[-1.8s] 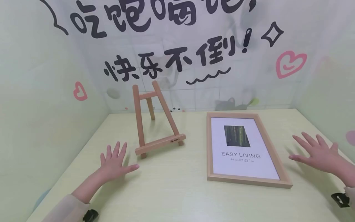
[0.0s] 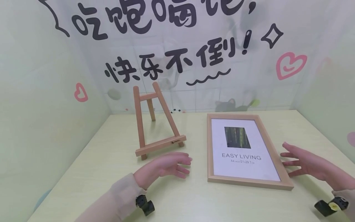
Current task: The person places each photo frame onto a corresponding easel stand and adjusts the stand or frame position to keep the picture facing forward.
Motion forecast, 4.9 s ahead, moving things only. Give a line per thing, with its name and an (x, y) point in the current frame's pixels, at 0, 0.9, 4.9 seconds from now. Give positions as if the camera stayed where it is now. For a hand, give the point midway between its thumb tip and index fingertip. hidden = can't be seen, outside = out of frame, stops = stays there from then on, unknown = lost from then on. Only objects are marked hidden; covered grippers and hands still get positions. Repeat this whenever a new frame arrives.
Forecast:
left hand: (184, 158) (201, 161) (205, 164)

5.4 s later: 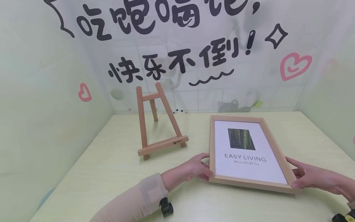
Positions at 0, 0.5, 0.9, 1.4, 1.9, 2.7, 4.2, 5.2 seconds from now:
wooden photo frame: (247, 150) (245, 147) (244, 143) (242, 138) (242, 131) (238, 116) (219, 95) (195, 88)
left hand: (208, 164) (207, 163) (206, 161) (204, 159) (203, 156) (199, 146) (182, 129) (160, 124)
right hand: (283, 169) (284, 167) (283, 164) (280, 161) (276, 156) (269, 147) (244, 124) (221, 116)

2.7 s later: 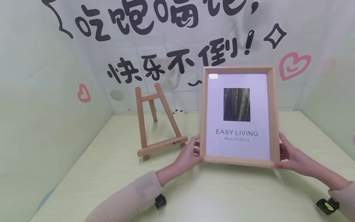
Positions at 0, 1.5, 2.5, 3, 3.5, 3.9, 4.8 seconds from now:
wooden photo frame: (237, 116) (218, 95) (194, 88) (185, 87) (176, 89) (170, 90) (161, 97)
left hand: (198, 146) (181, 130) (160, 124) (151, 124) (144, 127) (139, 129) (134, 137)
right hand: (268, 147) (244, 124) (221, 116) (211, 115) (204, 114) (199, 114) (192, 118)

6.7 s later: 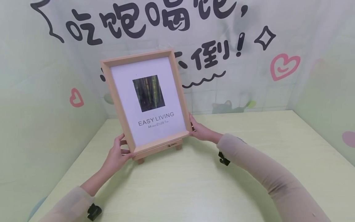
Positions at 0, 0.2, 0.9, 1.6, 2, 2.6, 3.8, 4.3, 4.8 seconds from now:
right hand: (183, 122) (183, 123) (181, 124) (179, 124) (178, 124) (177, 127) (177, 131) stops

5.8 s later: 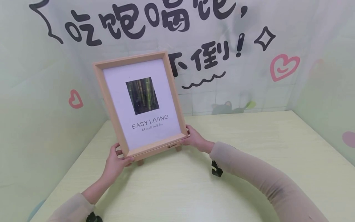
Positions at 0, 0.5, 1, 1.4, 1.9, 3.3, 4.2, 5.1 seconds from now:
wooden photo frame: (144, 104) (144, 104) (144, 104) (146, 103) (149, 103) (162, 100) (169, 98) (177, 96)
small wooden easel stand: (158, 151) (158, 151) (158, 151) (160, 150) (162, 149) (171, 147) (176, 144) (183, 142)
left hand: (122, 150) (122, 150) (122, 150) (125, 149) (126, 148) (137, 142) (144, 139) (151, 136)
right hand: (176, 134) (176, 133) (176, 133) (178, 133) (180, 133) (190, 132) (196, 131) (202, 130)

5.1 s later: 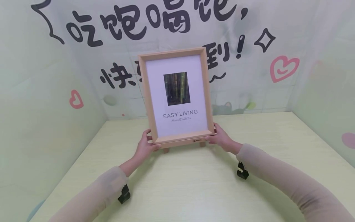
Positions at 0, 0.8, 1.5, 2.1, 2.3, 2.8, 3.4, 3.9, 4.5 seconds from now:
wooden photo frame: (177, 97) (184, 96) (188, 96) stops
small wooden easel stand: (183, 143) (188, 142) (191, 141) stops
left hand: (152, 137) (157, 136) (160, 134) (162, 135) (163, 135) (163, 135) (162, 135) (164, 138) (167, 140)
right hand: (203, 130) (209, 131) (211, 131) (213, 132) (212, 132) (211, 131) (210, 133) (210, 136) (210, 136)

